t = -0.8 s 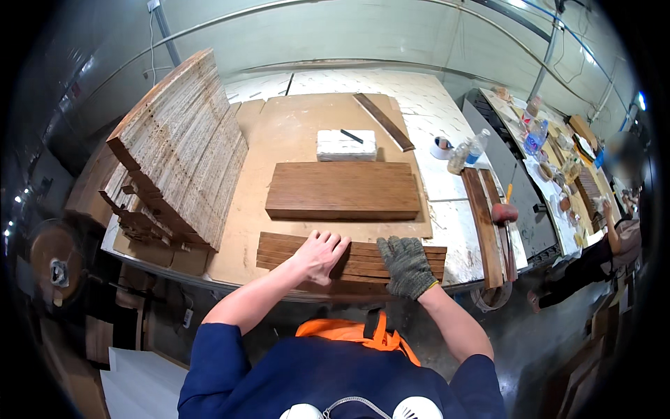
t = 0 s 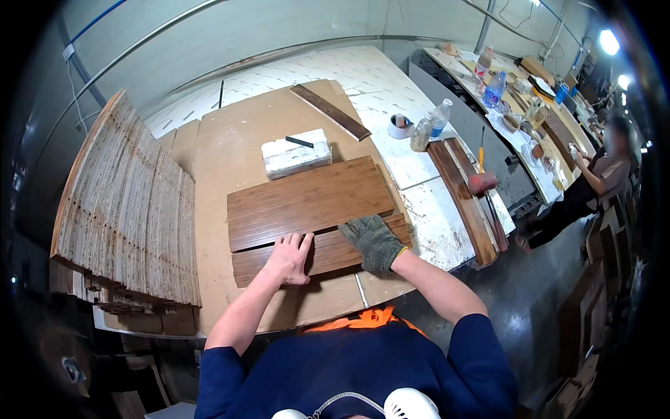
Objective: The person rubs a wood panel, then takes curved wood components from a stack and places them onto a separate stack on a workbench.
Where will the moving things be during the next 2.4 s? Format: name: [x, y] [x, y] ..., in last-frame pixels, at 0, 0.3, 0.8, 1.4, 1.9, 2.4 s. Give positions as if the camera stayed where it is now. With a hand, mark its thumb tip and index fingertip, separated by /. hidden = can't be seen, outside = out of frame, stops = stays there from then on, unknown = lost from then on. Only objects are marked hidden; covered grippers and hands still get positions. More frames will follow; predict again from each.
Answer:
left hand: [305, 279]/[308, 233] [304, 277]/[303, 240] [257, 294]/[221, 266] [256, 292]/[227, 256] [257, 294]/[231, 258] [256, 294]/[232, 258]
right hand: [363, 257]/[345, 225] [367, 256]/[352, 229] [391, 255]/[400, 213] stops

